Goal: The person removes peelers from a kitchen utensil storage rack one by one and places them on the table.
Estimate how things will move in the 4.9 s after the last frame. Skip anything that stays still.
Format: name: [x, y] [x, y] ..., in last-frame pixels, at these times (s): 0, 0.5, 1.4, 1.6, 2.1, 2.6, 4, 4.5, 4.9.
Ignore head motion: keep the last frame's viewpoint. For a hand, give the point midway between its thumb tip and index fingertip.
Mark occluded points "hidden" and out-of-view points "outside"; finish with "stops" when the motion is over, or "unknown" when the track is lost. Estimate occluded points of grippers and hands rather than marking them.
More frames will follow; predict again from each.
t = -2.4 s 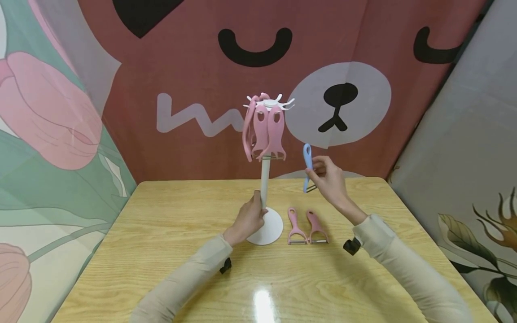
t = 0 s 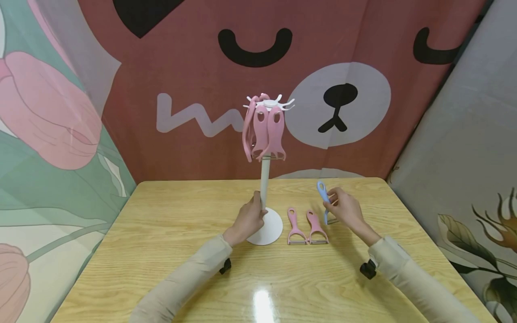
blue peeler: [326, 203] [327, 208] [331, 219] stops
right hand: [329, 199] [329, 205] [332, 216] stops

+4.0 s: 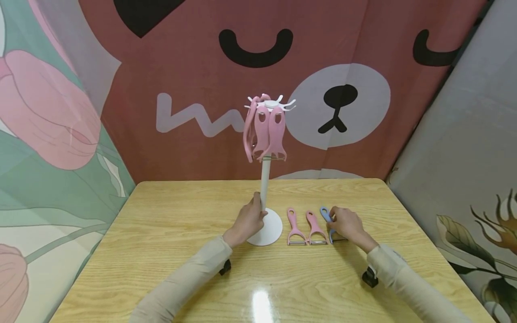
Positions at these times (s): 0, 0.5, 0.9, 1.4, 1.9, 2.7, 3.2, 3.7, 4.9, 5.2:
right hand: [331, 222] [331, 220] [331, 219] [329, 216] [329, 211] [324, 205] [323, 200] [318, 196] [312, 187] [309, 186]

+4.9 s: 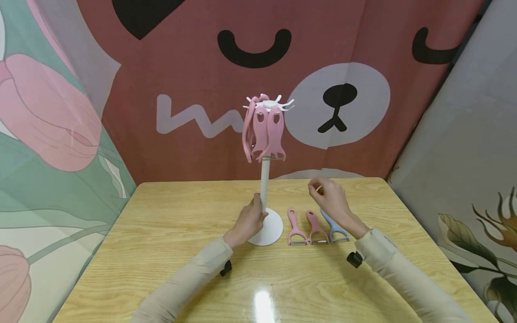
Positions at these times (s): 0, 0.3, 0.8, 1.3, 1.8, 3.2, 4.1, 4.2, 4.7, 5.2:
right hand: [312, 187] [309, 185] [306, 181] [301, 179] [298, 173] [295, 155] [296, 147] [296, 145] [285, 142] [285, 140]

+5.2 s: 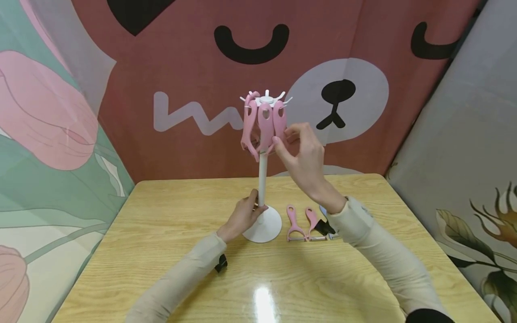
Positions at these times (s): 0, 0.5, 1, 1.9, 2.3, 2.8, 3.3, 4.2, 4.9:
pink peeler: [279, 128] [281, 129] [283, 128] [287, 130] [289, 132] [291, 136] [293, 141] [297, 153] [301, 158]
right hand: [283, 137] [284, 135] [286, 134] [290, 136] [292, 138] [295, 141] [296, 145] [299, 157] [303, 162]

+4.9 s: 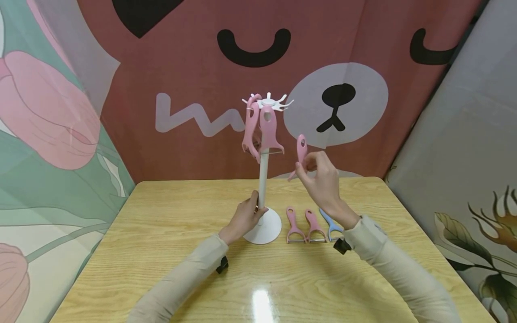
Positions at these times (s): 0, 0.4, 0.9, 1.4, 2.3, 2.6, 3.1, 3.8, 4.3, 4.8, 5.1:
pink peeler: [301, 159] [306, 162] [310, 164] [315, 169] [323, 180] [323, 183] [324, 187] [330, 197] [336, 202] [341, 207] [343, 210]
right hand: [303, 164] [308, 166] [313, 167] [317, 172] [325, 180] [327, 184] [327, 189] [333, 198] [337, 203] [342, 208] [345, 210]

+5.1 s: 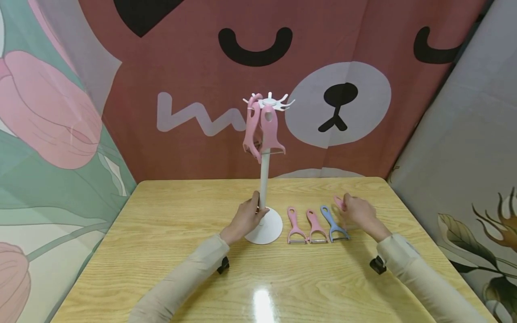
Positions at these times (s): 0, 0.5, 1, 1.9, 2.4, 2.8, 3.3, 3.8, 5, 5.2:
pink peeler: [345, 211] [349, 215] [352, 220] [353, 222] stops
right hand: [347, 211] [352, 214] [353, 214] [353, 215] [350, 214] [349, 213] [335, 210] [321, 208] [284, 193] [280, 192]

